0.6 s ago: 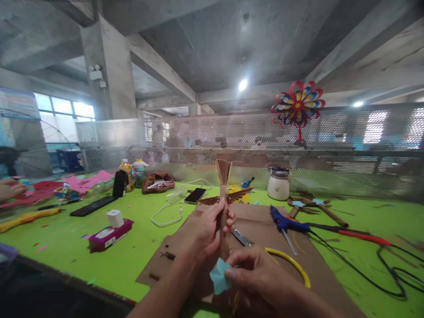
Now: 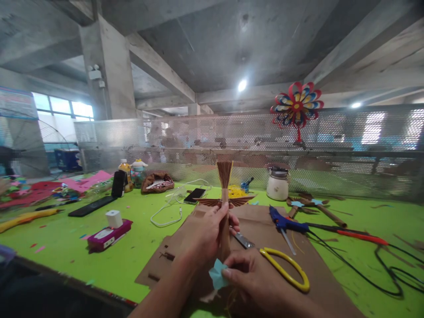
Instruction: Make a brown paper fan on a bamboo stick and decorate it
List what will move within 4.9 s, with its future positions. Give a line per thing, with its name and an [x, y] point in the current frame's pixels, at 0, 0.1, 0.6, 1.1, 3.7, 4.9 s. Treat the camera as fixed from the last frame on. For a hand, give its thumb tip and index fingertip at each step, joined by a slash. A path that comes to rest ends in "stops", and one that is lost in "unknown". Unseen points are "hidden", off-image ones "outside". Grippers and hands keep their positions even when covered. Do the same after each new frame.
brown pleated paper fan on a stick: [225, 201] [226, 200] [216, 197] [225, 201] [227, 201] [234, 204]
light blue paper star: [219, 275] [219, 275] [228, 278] [250, 245] [228, 212] [233, 220]
blue hot glue gun: [284, 222] [284, 222] [284, 222] [284, 222] [285, 213] [269, 207]
left hand: [231, 205]/[232, 211] [232, 206]/[232, 213] [223, 199]/[222, 210] [231, 206]/[229, 217] [234, 210]/[233, 213] [240, 216]/[238, 220]
right hand: [220, 274]/[223, 281] [220, 274]/[223, 281] [232, 277]/[232, 283] [255, 245]/[252, 256] [287, 220]/[288, 218] [267, 216]/[270, 229]

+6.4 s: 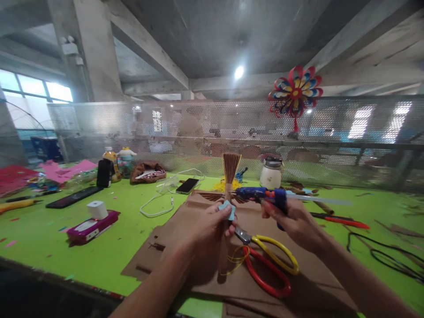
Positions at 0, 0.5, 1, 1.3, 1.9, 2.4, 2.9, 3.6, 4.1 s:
brown pleated paper fan on a stick: [228, 194] [227, 195] [225, 193] [224, 191] [220, 191] [227, 193] [227, 196] [236, 199] [236, 199]
light blue paper star: [227, 210] [226, 210] [225, 207] [224, 204] [223, 204] [227, 208] [240, 204] [236, 199] [237, 199]
blue hot glue gun: [266, 196] [262, 199] [279, 185] [279, 194] [271, 209] [287, 219] stops
left hand: [235, 208]/[232, 212] [233, 207]/[230, 212] [230, 205]/[231, 207] [229, 201]/[231, 203] [229, 201]/[228, 206] [234, 206]/[233, 204] [229, 208]/[231, 209] [234, 204]/[240, 213] [234, 205]/[240, 217]
right hand: [264, 206]/[266, 218] [261, 209]/[265, 220] [274, 191]/[274, 204] [274, 196]/[274, 198] [271, 202]/[269, 200] [231, 206]/[229, 210] [248, 202]/[245, 203] [246, 195]/[241, 198] [247, 195]/[243, 201]

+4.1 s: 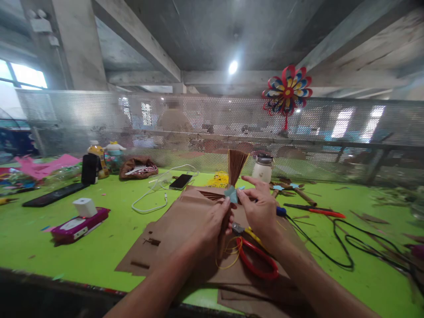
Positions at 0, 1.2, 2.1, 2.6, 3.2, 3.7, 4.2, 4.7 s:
light blue paper star: [231, 194] [229, 195] [229, 194] [229, 193] [232, 197] [234, 201] stops
left hand: [228, 200]/[234, 211] [226, 195]/[231, 211] [226, 195]/[231, 212] [226, 196]/[231, 212] [229, 207]/[229, 215] [231, 206]/[231, 223] stops
right hand: [241, 190]/[236, 196] [238, 194]/[236, 197] [234, 199]/[234, 201] [236, 203]/[231, 204] [226, 192]/[228, 198] [236, 191]/[230, 191] [237, 199]/[228, 199] [239, 199]/[233, 199]

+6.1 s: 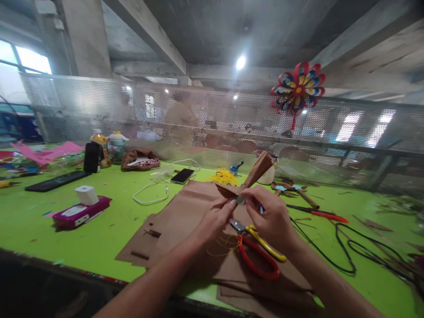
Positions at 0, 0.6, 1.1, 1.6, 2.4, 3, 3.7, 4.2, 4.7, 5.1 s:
brown pleated paper fan on a stick: [242, 193] [242, 193] [245, 191] [245, 190] [234, 188] [230, 187] [226, 186] [246, 197] [234, 184] [222, 179]
light blue paper star: [240, 200] [240, 201] [242, 195] [242, 193] [233, 190] [229, 189] [225, 189] [244, 200] [232, 187] [221, 182]
left hand: [237, 201]/[234, 214] [235, 201]/[233, 216] [238, 202]/[234, 216] [239, 202]/[235, 212] [238, 198]/[233, 206] [234, 196]/[233, 204] [229, 195]/[229, 202] [247, 208]/[243, 217] [234, 194]/[237, 205] [226, 189]/[227, 198]
right hand: [249, 203]/[240, 197] [248, 202]/[243, 200] [242, 200]/[241, 192] [243, 199]/[242, 184] [261, 189]/[257, 182] [255, 184]/[251, 190] [266, 177]/[257, 188] [283, 167]/[276, 170] [269, 178]/[269, 181] [250, 193]/[249, 191]

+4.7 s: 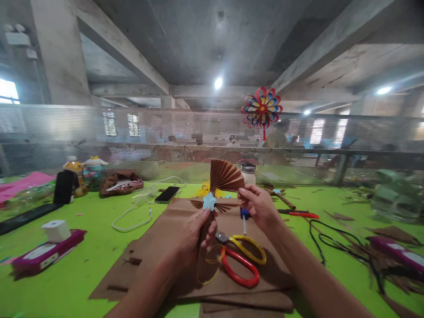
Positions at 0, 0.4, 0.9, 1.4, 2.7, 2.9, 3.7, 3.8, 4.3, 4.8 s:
brown pleated paper fan on a stick: [211, 199] [201, 196] [199, 195] [203, 197] [205, 195] [199, 195] [202, 195] [204, 193] [201, 195] [209, 201]
light blue paper star: [209, 202] [199, 198] [198, 198] [202, 200] [206, 198] [202, 199] [201, 198] [201, 198] [200, 198] [209, 205]
left hand: [211, 209]/[216, 219] [204, 205]/[207, 213] [200, 204]/[204, 213] [205, 206]/[207, 214] [198, 213]/[202, 212] [193, 213]/[196, 211] [202, 210]/[202, 211] [207, 208]/[203, 215] [201, 206]/[209, 216] [210, 213]/[211, 229]
right hand: [240, 190]/[242, 192] [225, 206]/[226, 204] [215, 216]/[218, 211] [228, 205]/[228, 203] [234, 199]/[238, 204] [219, 214]/[224, 221] [215, 227]/[217, 229] [220, 232]/[217, 230] [228, 211]/[227, 221] [245, 188]/[243, 192]

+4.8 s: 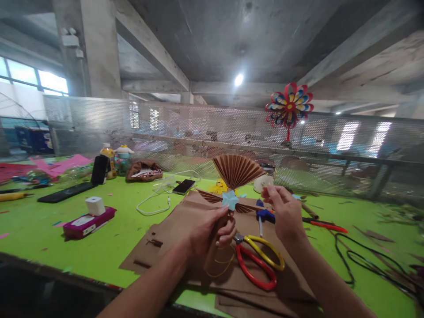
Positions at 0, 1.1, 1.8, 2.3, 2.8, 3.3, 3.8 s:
brown pleated paper fan on a stick: [231, 195] [234, 199] [225, 195] [210, 188] [210, 185] [212, 185] [197, 180]
light blue paper star: [230, 200] [233, 203] [225, 198] [211, 190] [211, 186] [213, 186] [196, 180]
left hand: [230, 208]/[230, 223] [234, 209]/[233, 219] [228, 203]/[228, 211] [213, 193]/[218, 200] [219, 196]/[223, 199] [217, 200]/[220, 200] [201, 192]/[203, 192]
right hand: [269, 187]/[265, 191] [257, 194]/[257, 192] [258, 192]/[251, 200] [216, 231]/[214, 223] [215, 233]/[217, 242] [216, 234]/[213, 247] outside

